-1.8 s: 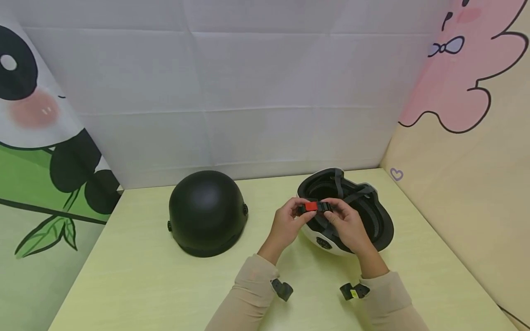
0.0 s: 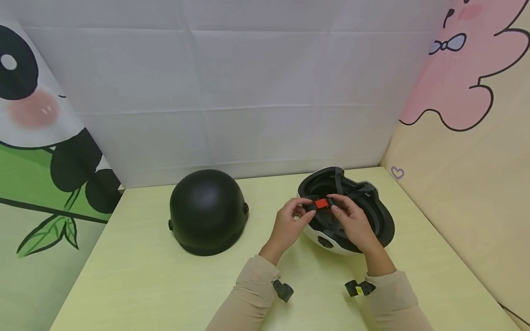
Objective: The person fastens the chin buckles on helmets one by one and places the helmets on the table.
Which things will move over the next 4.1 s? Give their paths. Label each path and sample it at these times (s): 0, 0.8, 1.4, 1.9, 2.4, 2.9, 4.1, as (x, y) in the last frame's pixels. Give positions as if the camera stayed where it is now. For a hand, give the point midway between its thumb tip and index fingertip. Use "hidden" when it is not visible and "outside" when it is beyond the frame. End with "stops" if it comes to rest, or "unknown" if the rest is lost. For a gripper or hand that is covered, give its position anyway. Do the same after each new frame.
left hand: (305, 207) (302, 209) (298, 209) (289, 208) (287, 205) (289, 204) (293, 198)
right hand: (322, 201) (329, 200) (333, 202) (325, 206) (314, 218) (309, 232) (311, 229)

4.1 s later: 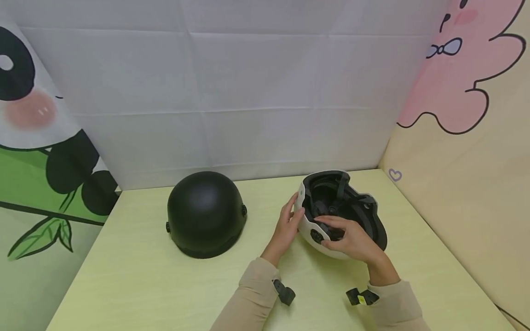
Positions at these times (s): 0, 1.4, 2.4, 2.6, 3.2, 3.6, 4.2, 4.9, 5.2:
white helmet: (341, 214) (332, 221) (329, 219) (328, 219) (328, 218) (327, 221) (324, 220) (316, 220) (315, 221)
left hand: (292, 200) (294, 193) (292, 208) (290, 208) (289, 208) (294, 204) (297, 196) (297, 190) (299, 188)
right hand: (310, 230) (312, 224) (314, 220) (314, 218) (308, 221) (310, 222) (316, 212) (319, 209) (321, 207)

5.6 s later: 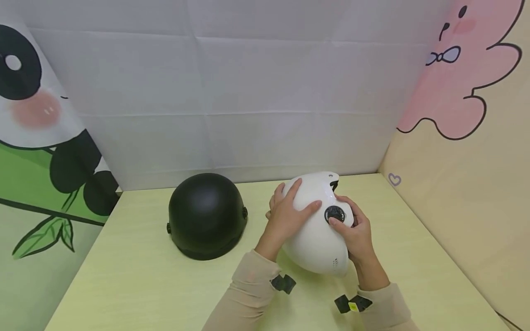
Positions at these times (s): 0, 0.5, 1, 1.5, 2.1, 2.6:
white helmet: (317, 222) (320, 222) (323, 222) (325, 221) (326, 213) (325, 212)
left hand: (302, 189) (303, 190) (301, 193) (295, 197) (290, 198) (287, 202)
right hand: (323, 207) (329, 206) (333, 206) (336, 206) (338, 199) (335, 200)

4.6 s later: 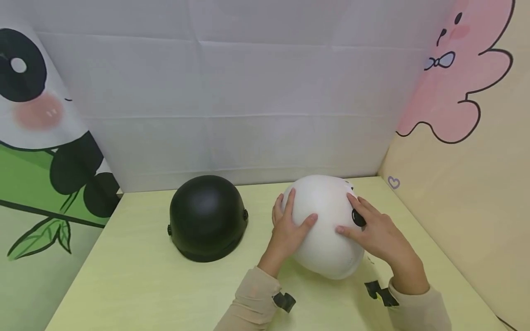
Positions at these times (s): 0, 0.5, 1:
right hand: (334, 209) (332, 207) (324, 202)

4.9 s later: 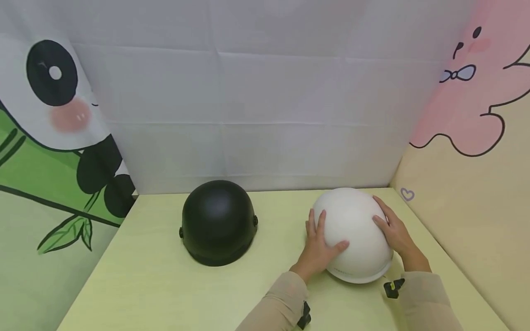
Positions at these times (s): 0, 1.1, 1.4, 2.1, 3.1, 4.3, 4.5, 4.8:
left hand: (327, 223) (333, 227) (336, 227) (341, 226) (341, 226) (287, 215) (281, 214) (273, 214)
right hand: (366, 205) (371, 211) (373, 212) (375, 211) (377, 208) (356, 202) (348, 203) (338, 206)

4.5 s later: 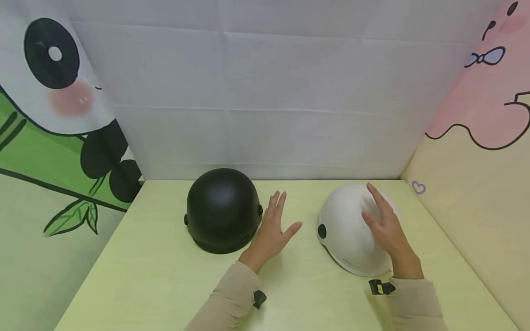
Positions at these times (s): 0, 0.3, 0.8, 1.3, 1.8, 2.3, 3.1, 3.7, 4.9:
left hand: (285, 206) (278, 206) (259, 199) (242, 194) (232, 192) (225, 192) (214, 194) stops
right hand: (357, 197) (346, 199) (323, 205) (304, 209) (285, 211) (270, 214) (255, 213) (246, 216) (243, 213)

